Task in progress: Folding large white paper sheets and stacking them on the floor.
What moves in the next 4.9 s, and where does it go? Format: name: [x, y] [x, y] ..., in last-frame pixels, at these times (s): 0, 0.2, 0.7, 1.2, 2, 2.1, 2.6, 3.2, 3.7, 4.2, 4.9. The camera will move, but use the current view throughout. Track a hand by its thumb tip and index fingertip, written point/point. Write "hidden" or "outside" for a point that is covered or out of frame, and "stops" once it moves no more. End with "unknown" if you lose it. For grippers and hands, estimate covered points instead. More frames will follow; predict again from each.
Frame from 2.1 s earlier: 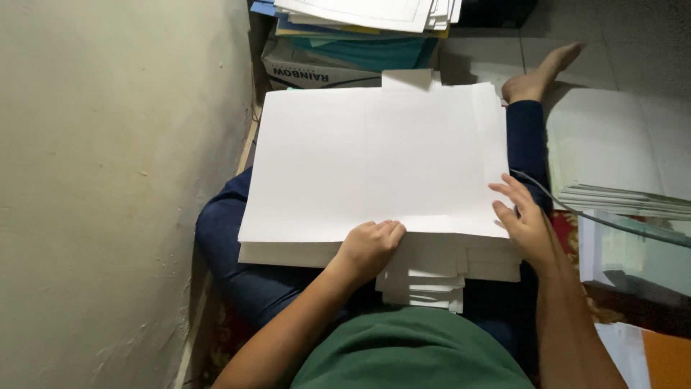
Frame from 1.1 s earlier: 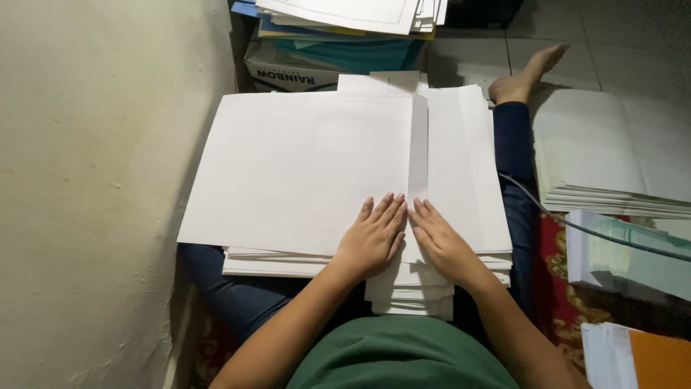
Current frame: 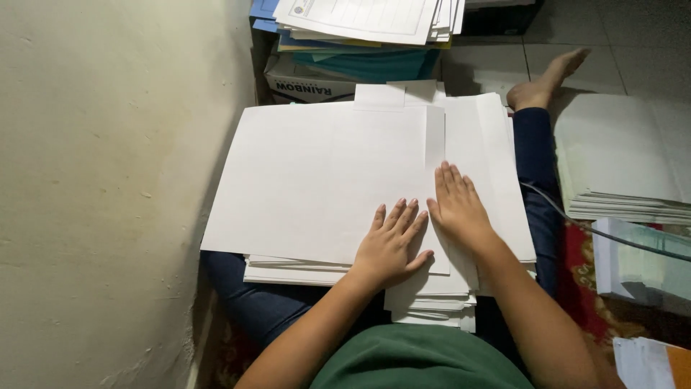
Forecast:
white paper folder sheet: [333, 184] [333, 186] [332, 186] [333, 182] [333, 181] [333, 182] [332, 181] [332, 182] [365, 182] [391, 202] [388, 201]
left hand: [432, 255]/[426, 214] [432, 256]/[427, 216] [433, 257]/[427, 216] [432, 256]/[427, 216] [434, 255]/[428, 216] [433, 255]/[428, 216] [432, 255]/[429, 215] [433, 270]/[436, 239] [382, 269]/[400, 259] [268, 181]/[276, 186] [381, 197]/[362, 169]
right hand: [428, 199]/[438, 171] [430, 209]/[439, 182] [428, 177]/[438, 152] [429, 159]/[439, 136] [429, 145]/[438, 122] [429, 152]/[437, 129] [430, 151]/[439, 127] [441, 146]/[441, 136] [486, 139]/[482, 121] [511, 168]/[496, 178] [437, 200]/[447, 182]

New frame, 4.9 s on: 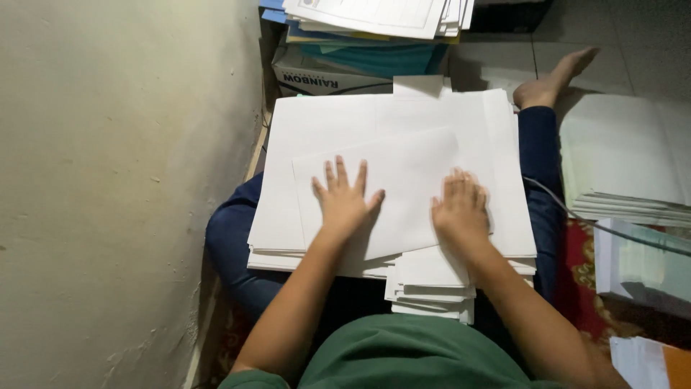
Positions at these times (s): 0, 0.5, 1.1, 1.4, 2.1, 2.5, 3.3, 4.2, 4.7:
white paper folder sheet: [389, 197] [381, 199] [382, 199] [381, 198] [383, 200] [383, 196] [385, 201] [328, 135] [379, 110]
left hand: [382, 193]/[364, 165] [349, 184]/[329, 162] [354, 168]/[336, 150] [325, 189]/[301, 169] [317, 180]/[295, 159] [384, 231]/[374, 202] [368, 219]/[356, 192] [332, 212]/[320, 198] [327, 201]/[339, 180]
right hand: [437, 197]/[448, 179] [412, 154]/[430, 132] [385, 160]/[398, 133] [443, 180]/[461, 155] [435, 168]/[451, 144] [395, 210]/[410, 181] [437, 206]/[467, 186] [448, 203]/[442, 185] [458, 188]/[467, 166]

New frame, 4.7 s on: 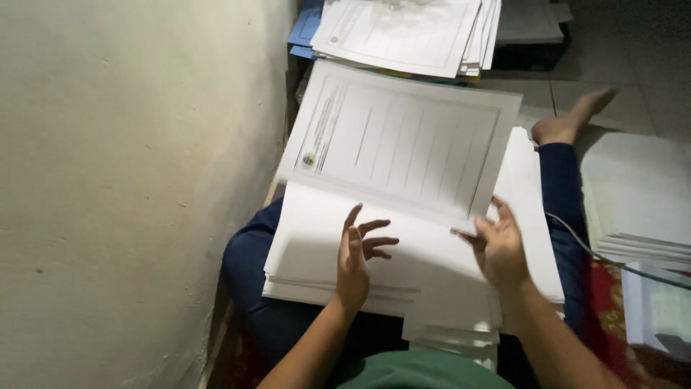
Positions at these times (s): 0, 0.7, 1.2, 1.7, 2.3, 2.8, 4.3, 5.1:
white paper folder sheet: [402, 140] [392, 52] [392, 52] [392, 52] [392, 52] hidden hidden hidden
white paper folder sheet: [416, 238] [416, 238] [413, 206] [444, 214] [462, 215] [407, 226] [410, 218] [407, 215]
stack of white tabbed paper sheets: [416, 229] [416, 229] [420, 216] [459, 226] [475, 230] [411, 237] [412, 229] [404, 223]
left hand: [349, 229]/[360, 207] [294, 210]/[299, 203] [292, 202]/[286, 207] [316, 198]/[303, 195] [309, 206]/[300, 201] [288, 228]/[281, 227] [286, 215]/[271, 224] outside
right hand: [479, 220]/[488, 199] [480, 202]/[482, 189] [526, 228]/[511, 218] [565, 246]/[556, 226] [610, 274]/[604, 268] [519, 245]/[510, 218] [519, 220]/[529, 218] [487, 314]/[496, 317]

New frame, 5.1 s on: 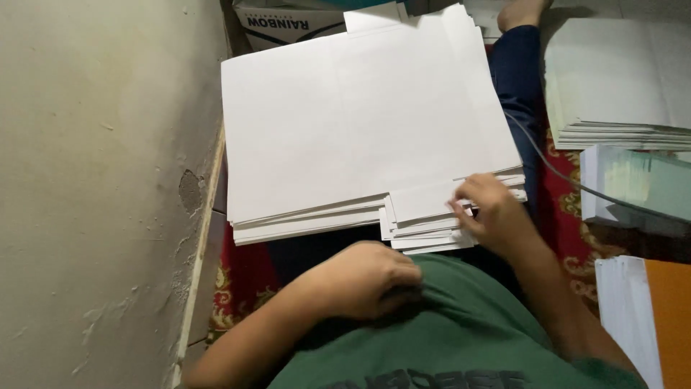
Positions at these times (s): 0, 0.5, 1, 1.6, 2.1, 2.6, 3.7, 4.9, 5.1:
left hand: [415, 298]/[405, 293] [386, 184]/[389, 165] [383, 176]/[384, 170] [387, 184]/[384, 184] [386, 188]/[387, 182] [388, 195]/[385, 184] [393, 209]/[386, 184] [388, 229]/[388, 182] [388, 229]/[389, 178]
right hand: [450, 203]/[458, 206] [419, 223]/[417, 190] [421, 176]/[421, 173] [438, 186]/[425, 170] [430, 198]/[423, 198] [439, 193]/[418, 183] [424, 217]/[415, 196] [421, 230]/[419, 203] [416, 235]/[411, 199]

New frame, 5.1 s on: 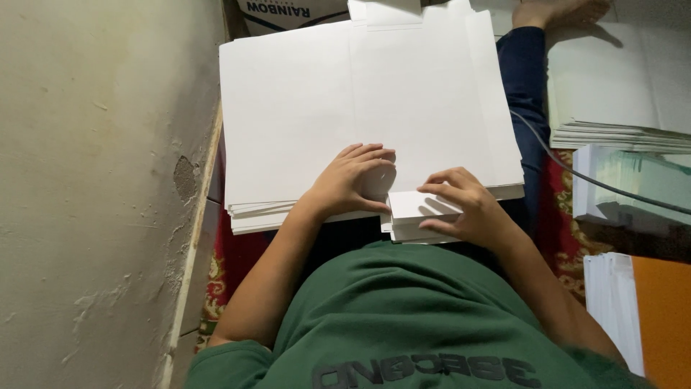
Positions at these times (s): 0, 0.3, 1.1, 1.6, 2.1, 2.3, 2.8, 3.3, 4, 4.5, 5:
white paper folder sheet: [365, 110] [365, 111] [367, 112] [368, 112] [369, 112] [370, 112] [364, 109] [351, 101] [303, 114] [308, 101] [308, 106]
left hand: [392, 219]/[394, 167] [391, 222]/[392, 163] [387, 183]/[396, 157] [386, 169]/[387, 140] [382, 170]/[385, 141] [401, 184]/[396, 143] [404, 189]/[417, 167] [382, 167]/[403, 143] [387, 186]/[402, 161] [376, 182]/[391, 161] [379, 191]/[400, 167]
right hand: [420, 225]/[417, 189] [428, 208]/[414, 178] [414, 173]/[427, 139] [421, 167]/[437, 133] [399, 174]/[415, 137] [427, 163]/[450, 131] [476, 127]/[510, 87] [473, 137]/[484, 107] [414, 180]/[447, 122] [406, 160]/[418, 131] [414, 125]/[427, 100]

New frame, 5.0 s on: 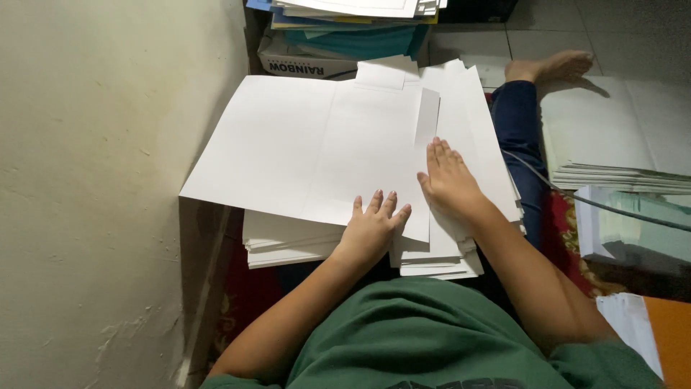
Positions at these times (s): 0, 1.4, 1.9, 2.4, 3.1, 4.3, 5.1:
white paper folder sheet: [322, 153] [318, 153] [322, 150] [405, 153] [395, 164] [388, 170] [387, 168]
left hand: [387, 231]/[407, 208] [379, 239]/[403, 216] [373, 225]/[400, 203] [343, 232]/[362, 213] [317, 150]/[297, 130] [346, 154]/[322, 137] [335, 168]/[306, 155]
right hand: [418, 171]/[430, 148] [415, 154]/[431, 130] [424, 113]/[440, 104] [495, 107]/[490, 91] [456, 161]/[464, 146] [394, 139]/[411, 114] [433, 148]/[449, 124]

